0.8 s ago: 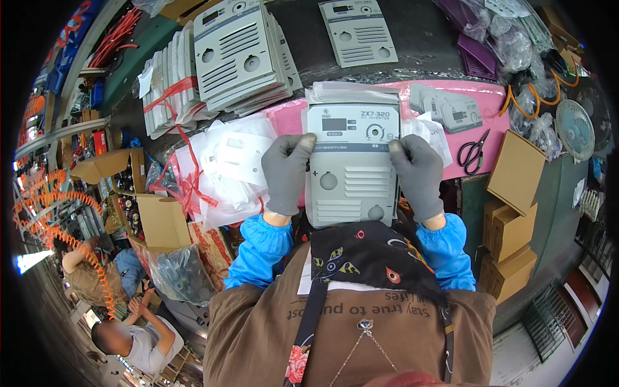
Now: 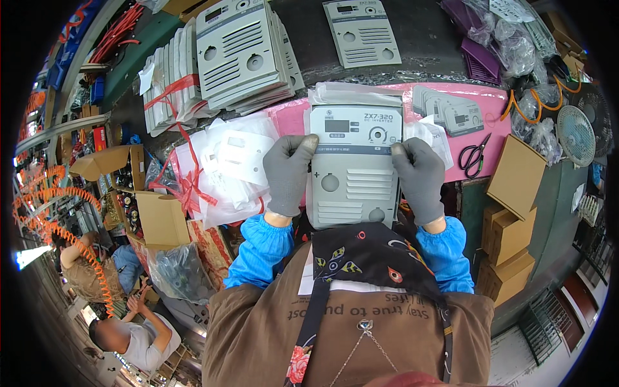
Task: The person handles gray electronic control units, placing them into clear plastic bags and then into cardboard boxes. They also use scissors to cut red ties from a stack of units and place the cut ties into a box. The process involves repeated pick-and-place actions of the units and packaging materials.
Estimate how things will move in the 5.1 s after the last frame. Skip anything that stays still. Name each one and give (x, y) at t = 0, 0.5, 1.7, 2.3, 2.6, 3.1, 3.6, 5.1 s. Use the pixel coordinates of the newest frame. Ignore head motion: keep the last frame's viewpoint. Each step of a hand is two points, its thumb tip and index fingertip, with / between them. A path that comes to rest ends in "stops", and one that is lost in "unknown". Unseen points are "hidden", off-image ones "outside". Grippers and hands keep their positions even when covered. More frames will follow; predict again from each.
gray vented panel with ZX7-320 label: (354, 166) (356, 160) (376, 124) (399, 131) (232, 46) stops
unlabeled gray vented panel: hidden hidden hidden hidden (376, 190) (380, 141) (350, 154) (364, 243)
gray faceplate sticker: (462, 117) (462, 117) (462, 117) (462, 117) (462, 117) (462, 117) (461, 110) (377, 201)
left hand: (313, 138)/(312, 144) (322, 135)/(300, 145) (339, 149)/(327, 137) (346, 164)/(331, 134) (314, 172)/(328, 131) (341, 173)/(342, 136) (320, 182)/(310, 150) (370, 238)/(369, 209)
right hand: (397, 148)/(405, 156) (395, 147)/(399, 143) (404, 161)/(403, 142) (423, 193)/(425, 148) (437, 190)/(441, 190) (450, 149)/(451, 127) (456, 126)/(451, 105) (406, 196)/(406, 164)

